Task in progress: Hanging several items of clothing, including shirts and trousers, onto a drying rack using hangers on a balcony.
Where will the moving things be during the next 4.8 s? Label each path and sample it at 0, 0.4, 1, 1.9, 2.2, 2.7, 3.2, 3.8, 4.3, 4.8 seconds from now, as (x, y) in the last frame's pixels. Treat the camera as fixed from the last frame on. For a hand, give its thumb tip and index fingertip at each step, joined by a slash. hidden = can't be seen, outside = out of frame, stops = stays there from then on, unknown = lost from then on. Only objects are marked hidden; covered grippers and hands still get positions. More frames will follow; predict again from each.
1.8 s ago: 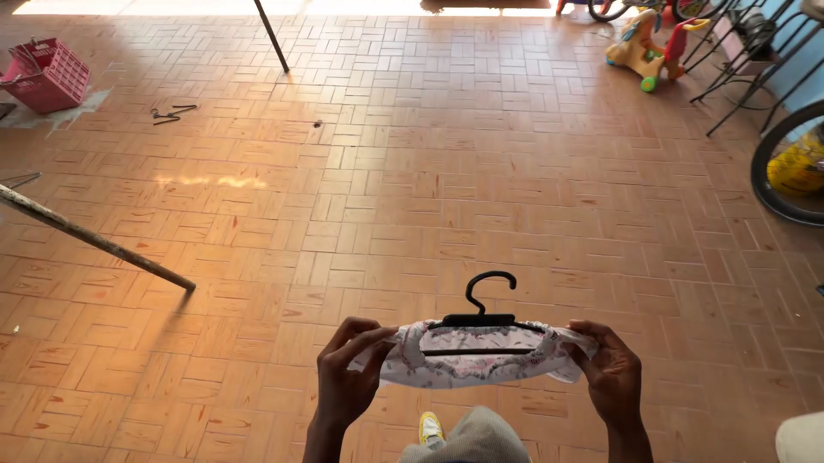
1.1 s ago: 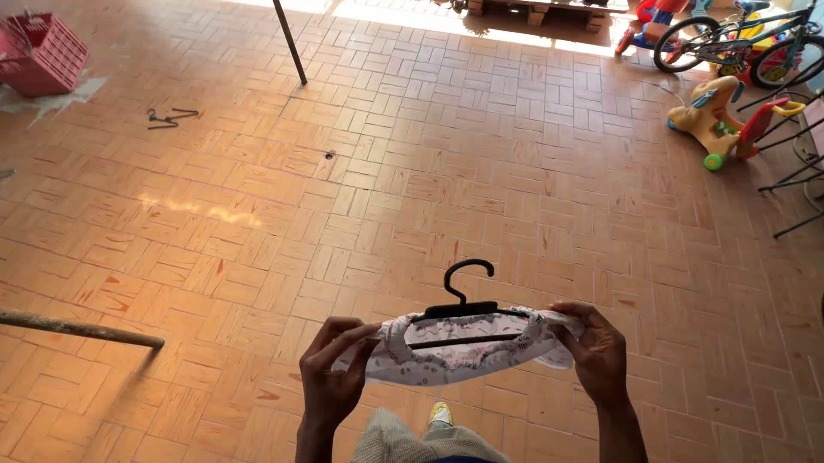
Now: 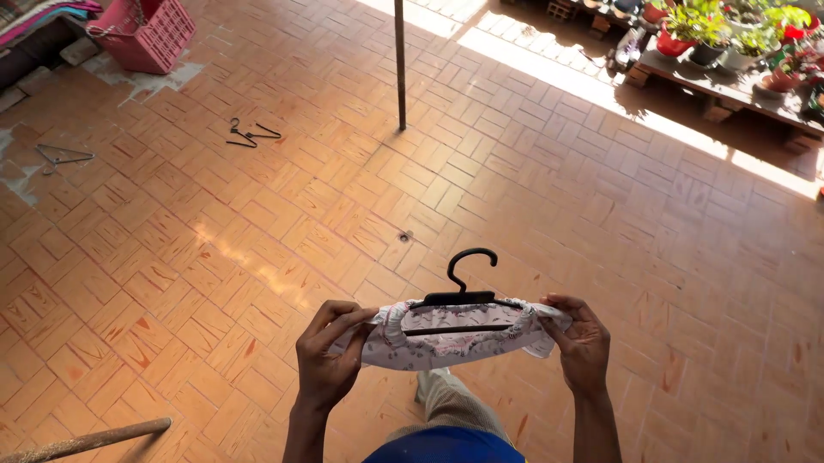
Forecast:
white patterned shorts on a black hanger: (457, 340) (429, 230) (327, 128) (185, 106) (134, 116) outside outside outside hidden hidden
left hand: (368, 325)/(371, 308) (342, 212)/(340, 194) (233, 102)/(226, 83) (121, 98)/(103, 92) (61, 96)/(44, 93) outside outside unknown
right hand: (545, 318)/(551, 297) (497, 189)/(499, 168) (366, 70)/(363, 55) (149, 32)/(116, 17) (71, 38)/(21, 15) outside outside unknown

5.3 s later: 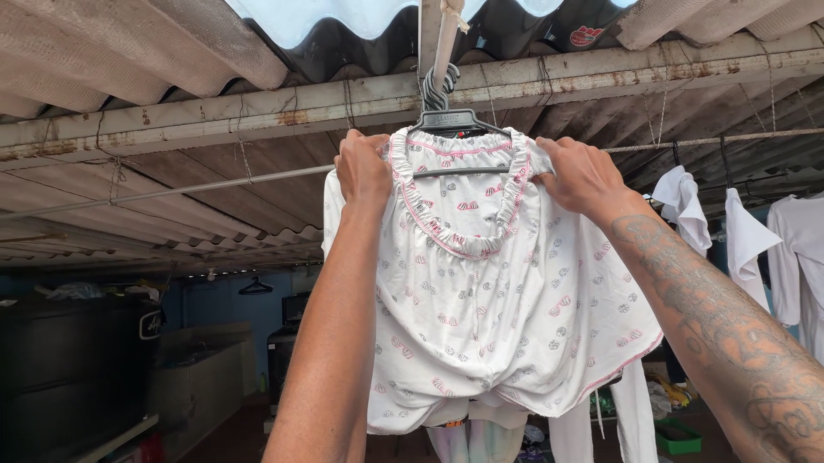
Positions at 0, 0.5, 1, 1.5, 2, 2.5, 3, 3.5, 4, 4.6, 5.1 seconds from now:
left hand: (378, 157)/(386, 135) (389, 155)/(370, 127) (434, 200)/(407, 165) (397, 444)/(370, 378) outside outside outside outside outside outside (162, 448)/(166, 451)
right hand: (542, 178)/(542, 137) (537, 177)/(544, 145) (524, 197)/(522, 164) (485, 416)/(470, 360) outside outside outside outside outside outside (182, 455)/(185, 454)

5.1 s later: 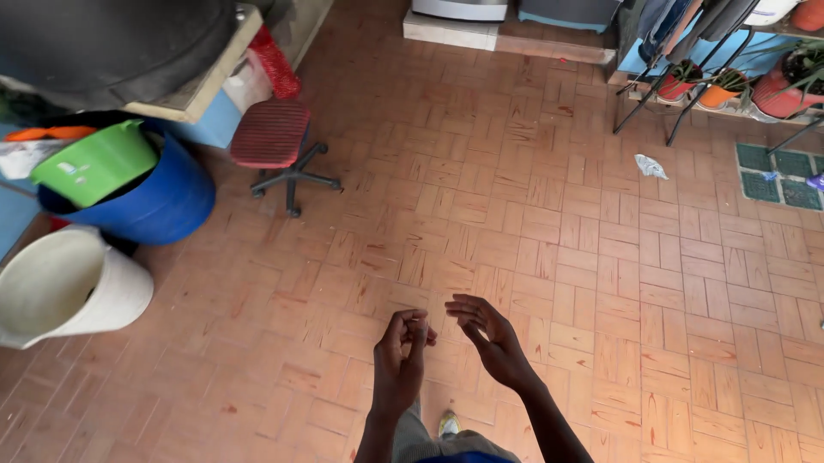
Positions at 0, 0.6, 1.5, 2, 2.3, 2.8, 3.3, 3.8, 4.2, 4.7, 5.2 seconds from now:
left hand: (422, 322)/(426, 316) (392, 118)/(397, 122) outside outside outside outside outside outside outside outside outside
right hand: (462, 319)/(455, 299) (426, 138)/(426, 129) outside outside outside outside outside outside outside outside outside

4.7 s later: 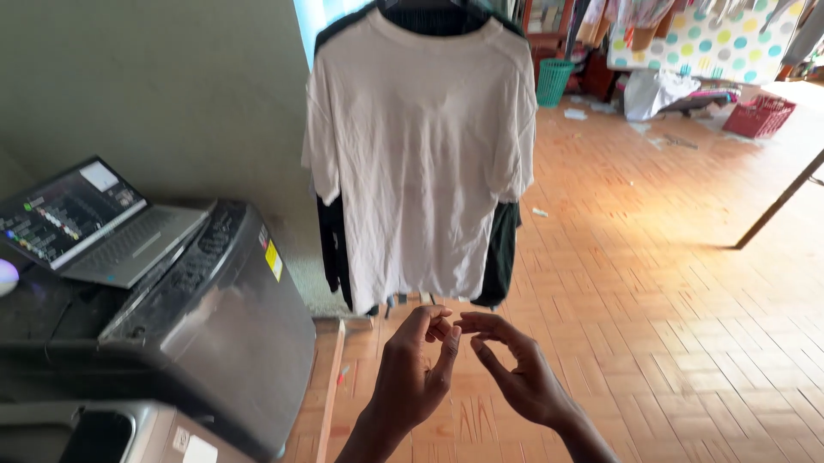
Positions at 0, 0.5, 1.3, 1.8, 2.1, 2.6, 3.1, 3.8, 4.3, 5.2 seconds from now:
white T-shirt on a black hanger: (420, 154) (420, 154) (416, 160) (426, 149) (429, 138) (405, 132) (388, 148) (408, 222) (454, 304) outside
left hand: (456, 330)/(449, 314) (405, 177)/(395, 160) (363, 51)/(358, 29) (361, 61)/(359, 32) (359, 40)/(358, 20) (318, 12)/(311, 6) (304, 49)/(298, 45) (345, 164)/(343, 155) (399, 259)/(402, 258) (583, 433)/(587, 428)
right hand: (476, 342)/(462, 321) (454, 200)/(450, 173) (485, 61)/(485, 37) (506, 60)/(506, 34) (512, 29)/(516, 16) outside (468, 30)/(477, 16) (517, 168)/(518, 152) (559, 303)/(556, 288) outside

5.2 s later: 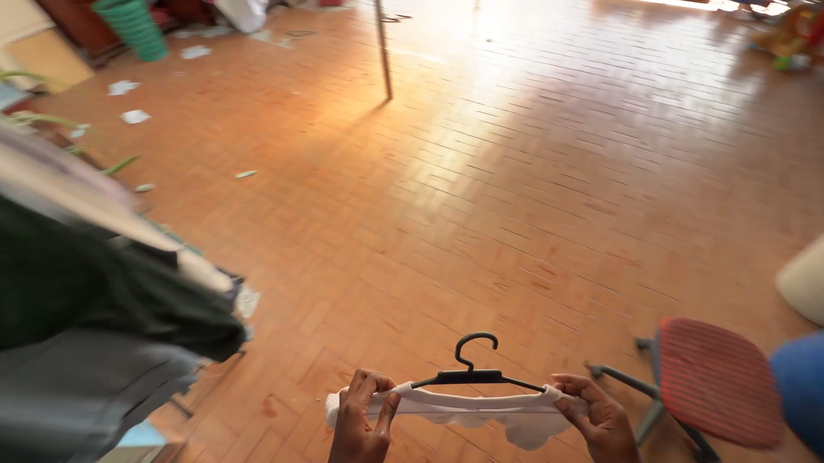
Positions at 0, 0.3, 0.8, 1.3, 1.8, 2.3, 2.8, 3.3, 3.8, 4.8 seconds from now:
white T-shirt on a black hanger: (466, 412) (543, 395) (575, 297) (584, 182) (613, 109) (614, 60) (616, 12) outside outside outside
left hand: (395, 397)/(395, 389) (469, 362)/(467, 358) (525, 251)/(524, 247) (552, 143)/(552, 140) (579, 80)/(578, 79) (587, 37)/(587, 34) outside outside outside outside
right hand: (559, 400)/(555, 379) (624, 403)/(620, 380) (641, 318)/(648, 315) (641, 214)/(646, 211) (663, 123)/(662, 124) (655, 71)/(658, 70) (648, 25)/(650, 25) outside outside outside

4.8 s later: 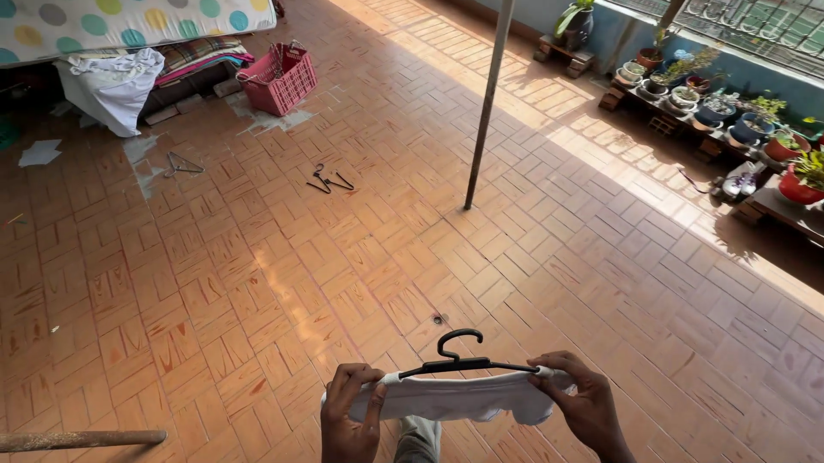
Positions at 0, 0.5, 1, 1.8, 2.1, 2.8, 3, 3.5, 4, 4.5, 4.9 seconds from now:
white T-shirt on a black hanger: (457, 399) (377, 252) (306, 191) (130, 165) (49, 131) outside outside outside outside outside outside
left hand: (381, 386)/(381, 379) (313, 245)/(309, 236) (235, 239)/(238, 244) (57, 250)/(53, 261) outside outside unknown
right hand: (535, 379)/(532, 367) (439, 227)/(438, 222) (333, 145)/(330, 143) (120, 101)/(74, 74) (0, 65)/outside outside outside unknown

